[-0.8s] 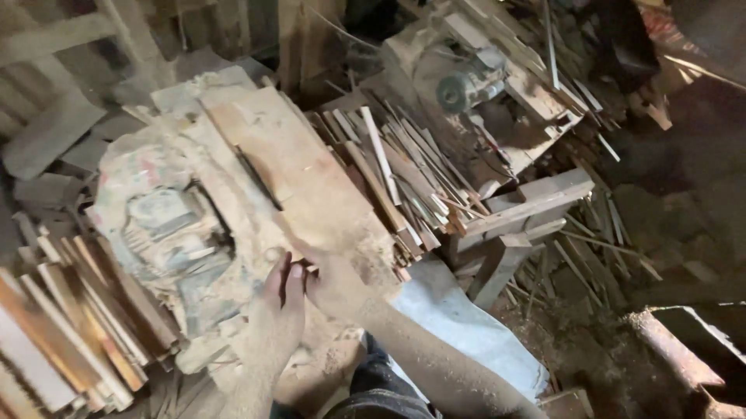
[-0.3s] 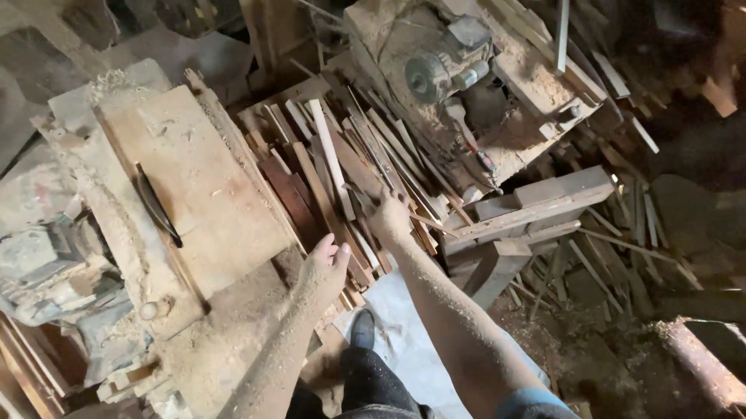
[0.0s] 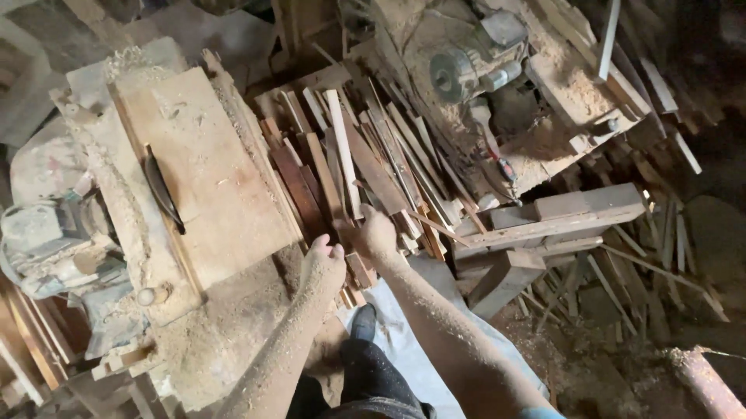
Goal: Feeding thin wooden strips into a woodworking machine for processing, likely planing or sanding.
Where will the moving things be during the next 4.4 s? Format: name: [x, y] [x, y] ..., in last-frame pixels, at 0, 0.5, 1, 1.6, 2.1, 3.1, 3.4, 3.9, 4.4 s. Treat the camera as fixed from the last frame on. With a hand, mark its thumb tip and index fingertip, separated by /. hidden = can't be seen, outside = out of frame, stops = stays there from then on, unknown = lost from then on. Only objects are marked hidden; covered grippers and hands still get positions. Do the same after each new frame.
dark reddish wooden plank: [298, 192] [298, 192] [306, 196] [327, 183] [308, 196] stops
yellowish wooden strip: [326, 180] [339, 185] [339, 185] [339, 185] [339, 185] [339, 185] [339, 185] [339, 185] [343, 205]
wide brown wooden slat: [375, 169] [375, 169] [375, 169] [375, 169] [375, 169] [412, 141] [404, 147] [428, 142] [428, 142]
left hand: [340, 247]/[329, 239] [329, 249]/[320, 237] [321, 245]/[314, 236] [324, 245]/[317, 234] [340, 245]/[331, 238] [374, 233]/[363, 228] [381, 232]/[369, 227] [373, 238]/[362, 235] [363, 239]/[350, 235]
right hand: [341, 224]/[355, 213] [333, 250]/[337, 232] [344, 255]/[345, 252] [356, 231]/[362, 230] [366, 260]/[376, 247] [431, 178]/[425, 181] [395, 203]/[405, 195] [400, 210]/[422, 180] [416, 195]/[423, 191]

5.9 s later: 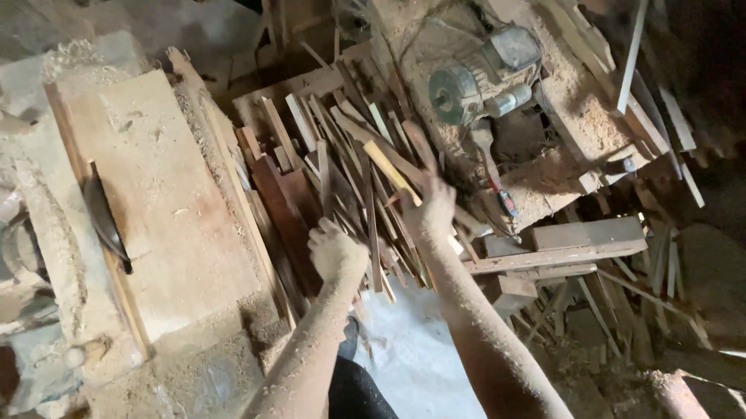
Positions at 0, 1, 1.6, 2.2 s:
dark reddish wooden plank: [283, 215] [283, 215] [287, 211] [326, 200]
yellowish wooden strip: [390, 172] [401, 144] hidden hidden
wide brown wooden slat: [346, 200] [341, 197] [360, 186] [360, 186]
left hand: [354, 238]/[332, 228] [358, 238]/[349, 237] [330, 276]/[304, 264] [356, 256]/[325, 241]
right hand: [400, 198]/[418, 178] [379, 227]/[395, 231] [332, 271]/[340, 264] [373, 248]/[374, 245]

